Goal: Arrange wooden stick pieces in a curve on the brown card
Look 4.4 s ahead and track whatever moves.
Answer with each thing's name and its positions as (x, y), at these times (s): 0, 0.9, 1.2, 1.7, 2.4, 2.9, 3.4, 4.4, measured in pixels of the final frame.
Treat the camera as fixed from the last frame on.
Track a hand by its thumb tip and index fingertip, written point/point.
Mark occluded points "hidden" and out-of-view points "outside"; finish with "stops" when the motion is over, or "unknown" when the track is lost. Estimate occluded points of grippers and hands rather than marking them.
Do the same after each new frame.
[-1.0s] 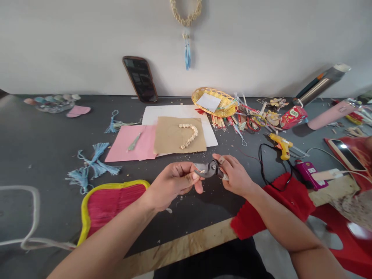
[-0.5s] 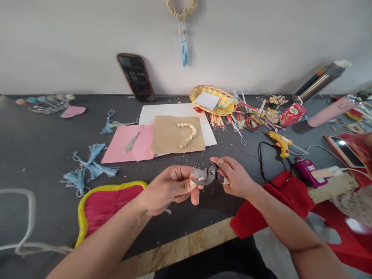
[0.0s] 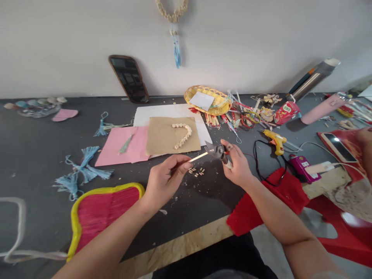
pruning shears with red and white handles: (220, 152) (219, 150) (218, 152) (217, 151) (216, 151) (215, 153) (212, 154) (209, 156)
left hand: (189, 164)/(190, 162) (186, 164)/(190, 171) (189, 167)/(191, 174) (184, 161)/(187, 166) (183, 161)/(186, 164) (188, 163)/(186, 169) (187, 164)/(188, 170) (188, 164)/(184, 172)
right hand: (225, 158)/(220, 141) (224, 159)/(218, 143) (222, 161)/(216, 145) (221, 160)/(215, 144) (221, 161)/(216, 143) (221, 163)/(214, 148) (219, 162)/(213, 147) (217, 167)/(211, 151)

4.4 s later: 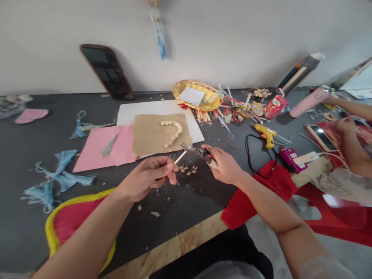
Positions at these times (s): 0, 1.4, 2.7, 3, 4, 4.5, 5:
pruning shears with red and white handles: (201, 153) (202, 152) (203, 155) (202, 156) (202, 161) stops
long thin wooden stick: (176, 161) (176, 161) (177, 164) (175, 165) (174, 175) (171, 175) (170, 174)
left hand: (178, 164)/(175, 172) (179, 163)/(178, 169) (181, 166)/(174, 172) (180, 165)/(174, 172) (175, 177)/(174, 178) (175, 173)/(177, 175) (174, 172)/(177, 175)

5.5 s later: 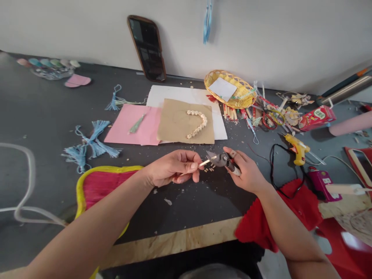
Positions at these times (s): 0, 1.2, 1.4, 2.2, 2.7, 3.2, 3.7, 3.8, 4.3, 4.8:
long thin wooden stick: (198, 166) (191, 168) (190, 169) (189, 169) (188, 172) (186, 172) (186, 171) (186, 172) (182, 175) (182, 178)
left hand: (200, 166)/(200, 168) (201, 166)/(201, 168) (200, 165)/(200, 167) (200, 166)/(199, 168) (201, 168)/(198, 172) (201, 165)/(198, 170) (204, 164)/(197, 169) (204, 166)/(198, 171) (201, 167)/(196, 171) (201, 166)/(196, 175)

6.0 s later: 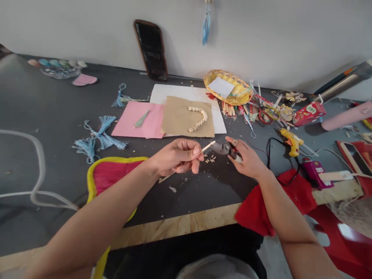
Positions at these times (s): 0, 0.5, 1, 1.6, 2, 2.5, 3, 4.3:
pruning shears with red and white handles: (226, 149) (239, 135) (238, 136) (241, 139) stops
long thin wooden stick: (188, 161) (188, 159) (188, 159) (185, 165) (185, 170) (186, 172) (188, 171) (198, 173)
left hand: (204, 151)/(200, 160) (207, 151)/(200, 158) (207, 150)/(200, 155) (207, 152)/(211, 144) (209, 156)/(215, 153) (210, 159)/(216, 155) (213, 162)/(218, 158) (219, 165)/(215, 171)
right hand: (231, 156)/(224, 138) (239, 143)/(247, 130) (240, 145)/(246, 132) (217, 158)/(214, 159) (216, 156)/(216, 158) (220, 155)/(218, 156) (221, 156)/(218, 156) (220, 164)/(218, 164)

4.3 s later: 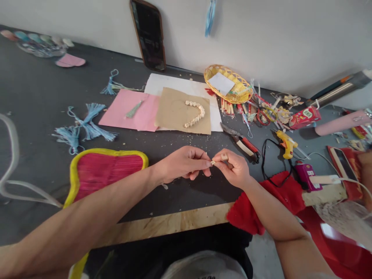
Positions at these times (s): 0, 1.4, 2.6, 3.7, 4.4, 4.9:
pruning shears with red and white handles: (237, 139) (237, 139) (261, 125) (215, 143) (215, 143) (216, 147)
long thin wooden stick: (192, 171) (191, 168) (175, 158) (190, 148) (190, 150) (194, 149)
left hand: (215, 164)/(210, 169) (213, 162)/(207, 170) (202, 135)/(200, 142) (205, 141)/(203, 151) (204, 142)/(204, 153) (208, 147)/(203, 160)
right hand: (216, 163)/(213, 163) (221, 151)/(215, 150) (256, 141)/(252, 136) (225, 158)/(218, 150) (224, 157)/(217, 148) (220, 158)/(218, 138)

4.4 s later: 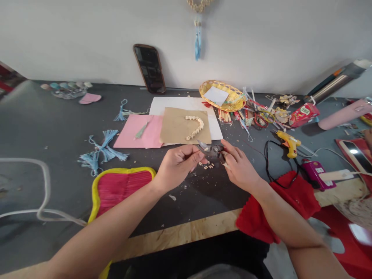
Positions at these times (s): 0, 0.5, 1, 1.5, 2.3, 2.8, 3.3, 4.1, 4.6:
pruning shears with red and white handles: (215, 151) (217, 155) (218, 157) (222, 150) stops
long thin wooden stick: (192, 160) (195, 159) (197, 161) (198, 157) stops
left hand: (203, 153)/(205, 162) (206, 157)/(204, 169) (210, 161)/(208, 169) (209, 158)/(208, 158) (205, 155)/(202, 162) (206, 157)/(202, 165) (204, 157)/(203, 163) (204, 160)/(200, 166) (204, 157)/(200, 163)
right hand: (227, 163)/(218, 156) (222, 165)/(218, 146) (225, 165)/(218, 147) (228, 161)/(222, 144) stops

